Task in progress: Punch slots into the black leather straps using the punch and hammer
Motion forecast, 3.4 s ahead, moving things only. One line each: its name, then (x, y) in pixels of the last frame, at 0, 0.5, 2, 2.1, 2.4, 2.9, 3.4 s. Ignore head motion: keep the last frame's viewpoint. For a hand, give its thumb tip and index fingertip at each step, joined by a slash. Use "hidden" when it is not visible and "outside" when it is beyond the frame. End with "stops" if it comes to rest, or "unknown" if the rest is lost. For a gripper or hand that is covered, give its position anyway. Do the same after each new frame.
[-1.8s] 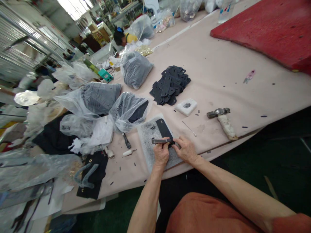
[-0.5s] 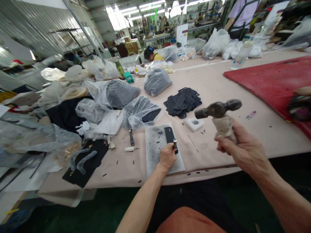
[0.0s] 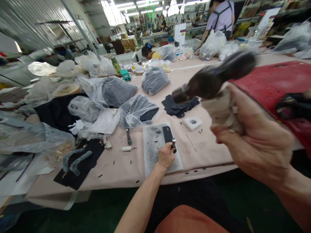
metal slot punch: (173, 143) (173, 144) (159, 141) (159, 140) (156, 143) (147, 147) (149, 149)
ball-peen hammer with wrapped handle: (221, 97) (257, 85) (220, 150) stops
black leather strap: (169, 137) (169, 137) (173, 141) (173, 141) (172, 139) (175, 106) hidden
left hand: (171, 149)/(174, 148) (171, 149)/(174, 149) (165, 145)/(166, 146) (166, 145)/(167, 146) (162, 145)/(163, 146) (152, 149)/(154, 149) (153, 149)/(155, 150)
right hand: (210, 132)/(223, 97) (221, 128)/(256, 83) (181, 149)/(178, 149) (181, 148)/(178, 149) (176, 142)/(176, 143) (178, 109)/(179, 107) (172, 113)/(172, 112)

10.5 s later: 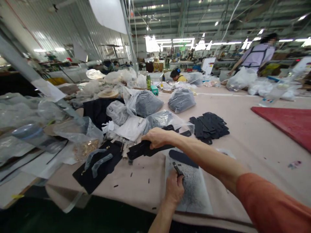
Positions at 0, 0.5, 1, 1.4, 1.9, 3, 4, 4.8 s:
metal slot punch: (178, 170) (178, 171) (179, 171) (182, 173) stops
bunch of black leather straps: (148, 147) (146, 170) (146, 170) (146, 170) (144, 171) (214, 162) (221, 160) (214, 159)
black leather strap: (184, 159) (184, 159) (183, 157) (149, 162) hidden hidden hidden hidden
left hand: (179, 177)/(182, 175) (178, 176)/(182, 174) (181, 177)/(183, 175) (183, 182)/(185, 177) (182, 181)/(184, 176) (186, 176)/(187, 173) stops
right hand: (152, 149)/(145, 144) (172, 147)/(170, 147) (188, 160)/(186, 158) (165, 163)/(163, 164) (154, 175)/(140, 162) (210, 159)/(217, 157) (223, 163)/(219, 150) (222, 172)/(222, 160)

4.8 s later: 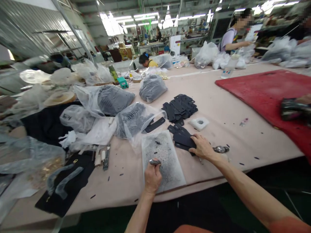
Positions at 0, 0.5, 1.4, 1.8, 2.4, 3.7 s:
metal slot punch: (155, 162) (155, 163) (155, 163) (151, 160) (149, 160) (165, 148)
black leather strap: (155, 125) (155, 125) (155, 124) (177, 165) (179, 165) (177, 168)
left hand: (157, 164)/(159, 161) (156, 166)/(158, 162) (157, 165)/(158, 161) (155, 163)/(157, 160) (155, 162)/(156, 160) (171, 151)/(173, 150)
right hand: (190, 148)/(190, 138) (177, 131)/(175, 127) (164, 122)/(160, 122) (178, 155)/(174, 158) (180, 159)/(180, 154) (179, 161)/(177, 155)

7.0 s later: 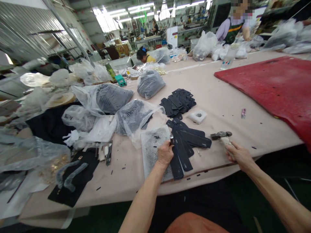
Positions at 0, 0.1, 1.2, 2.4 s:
metal slot punch: (172, 140) (171, 140) (158, 148) (163, 147)
black leather strap: (175, 161) (175, 161) (171, 148) (170, 140)
left hand: (170, 146)/(172, 144) (170, 145)/(172, 145) (165, 151)/(167, 150) (170, 150)/(172, 148)
right hand: (225, 145)/(228, 141) (224, 144)/(227, 140) (173, 144)/(174, 143) (178, 154)/(176, 148)

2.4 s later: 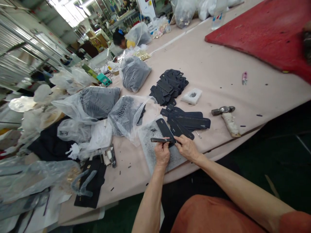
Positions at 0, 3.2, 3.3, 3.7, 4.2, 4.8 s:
metal slot punch: (159, 140) (170, 137) (171, 138) (169, 138) (166, 139) (149, 141)
ball-peen hammer with wrapped handle: (227, 118) hidden (171, 139) (225, 113) (231, 117) (231, 117)
left hand: (167, 142)/(169, 139) (170, 142)/(172, 140) (169, 142)/(172, 140) (169, 142)/(171, 139) (168, 142)/(170, 138) (157, 143)/(159, 142)

